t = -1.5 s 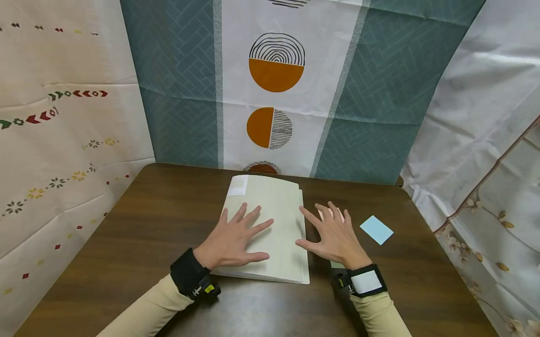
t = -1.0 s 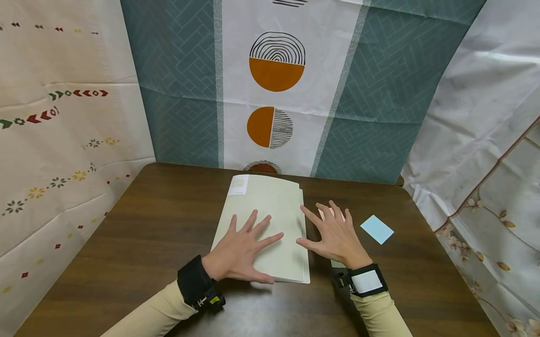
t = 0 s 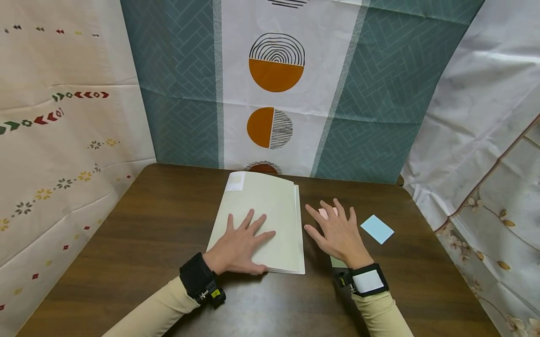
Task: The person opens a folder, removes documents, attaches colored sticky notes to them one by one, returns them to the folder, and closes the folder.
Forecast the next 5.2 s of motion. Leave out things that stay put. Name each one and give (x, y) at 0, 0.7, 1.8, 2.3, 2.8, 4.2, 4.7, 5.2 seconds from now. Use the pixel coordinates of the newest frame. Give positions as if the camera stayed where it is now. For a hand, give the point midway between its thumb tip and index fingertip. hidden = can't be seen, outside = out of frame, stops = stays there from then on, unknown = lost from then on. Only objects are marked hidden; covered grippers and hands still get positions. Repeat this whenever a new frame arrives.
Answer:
pale green clip folder: (259, 221) (261, 211) (255, 202) (252, 201) (249, 204) (244, 213) (239, 211) (231, 209)
left hand: (268, 250) (268, 228) (257, 207) (249, 200) (240, 197) (221, 196) (201, 193) (181, 186)
right hand: (306, 217) (308, 213) (286, 242) stops

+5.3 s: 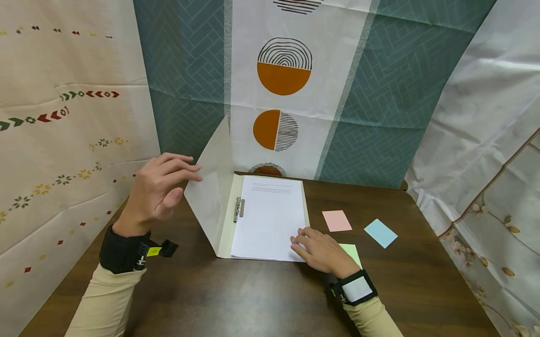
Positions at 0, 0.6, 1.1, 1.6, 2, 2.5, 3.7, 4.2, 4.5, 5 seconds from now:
stack of white documents: (269, 218) (269, 218) (269, 218) (269, 218) (269, 218) (269, 218) (290, 218) stops
left hand: (189, 182) (187, 190) (183, 191) (189, 206) (191, 213) (191, 216) (209, 227) (215, 224) (226, 228) (237, 232)
right hand: (290, 244) (292, 244) (292, 244) (292, 244) (292, 243) (292, 244) (307, 244) stops

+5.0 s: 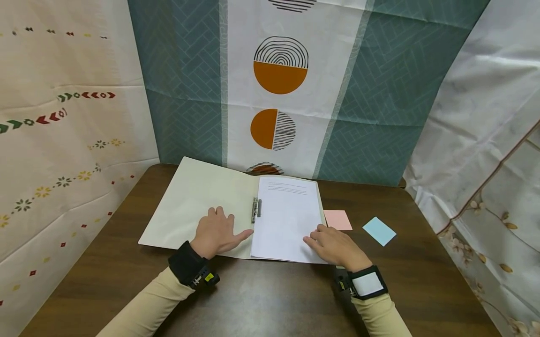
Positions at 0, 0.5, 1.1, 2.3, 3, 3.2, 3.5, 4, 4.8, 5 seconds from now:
left hand: (235, 231) (241, 236) (241, 237) (240, 242) stops
right hand: (306, 244) (304, 243) (304, 243) (286, 228) (262, 219) (256, 218) (252, 216) (247, 220) stops

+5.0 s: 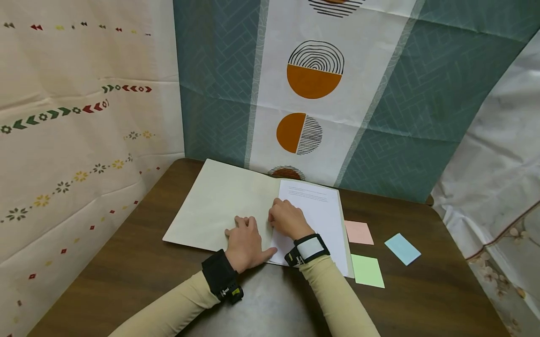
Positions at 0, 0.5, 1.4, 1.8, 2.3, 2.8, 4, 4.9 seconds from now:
right hand: (269, 224) (269, 225) (269, 225) (270, 226) (271, 226) (272, 227) (270, 223) (272, 208)

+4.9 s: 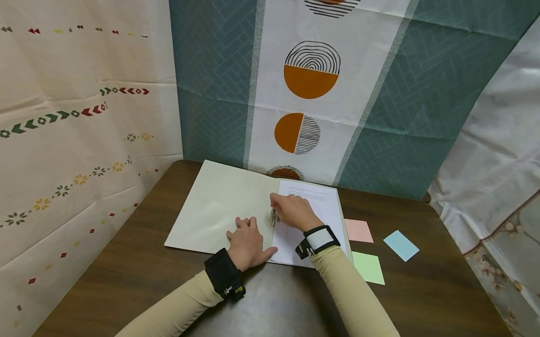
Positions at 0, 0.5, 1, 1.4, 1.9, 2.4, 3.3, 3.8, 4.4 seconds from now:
right hand: (271, 208) (272, 200) (275, 195) (280, 197) (276, 191) (274, 191) (270, 196) (270, 196) (276, 196)

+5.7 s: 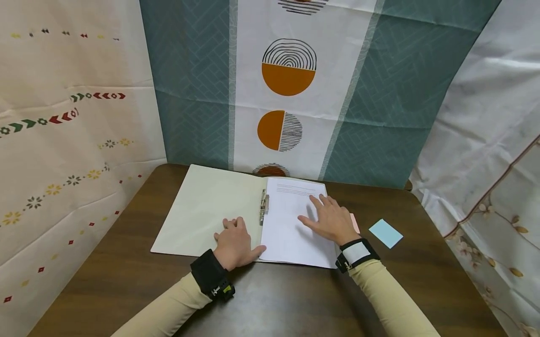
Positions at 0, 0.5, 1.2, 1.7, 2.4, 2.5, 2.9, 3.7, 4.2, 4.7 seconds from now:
stack of white documents: (297, 222) (297, 222) (297, 222) (296, 222) (296, 219) (296, 219) (299, 220) (300, 220) (307, 218) (309, 218)
right hand: (303, 207) (313, 201) (317, 205) (321, 202) (322, 203) (322, 205) (321, 214) (326, 212) (331, 212) (334, 212)

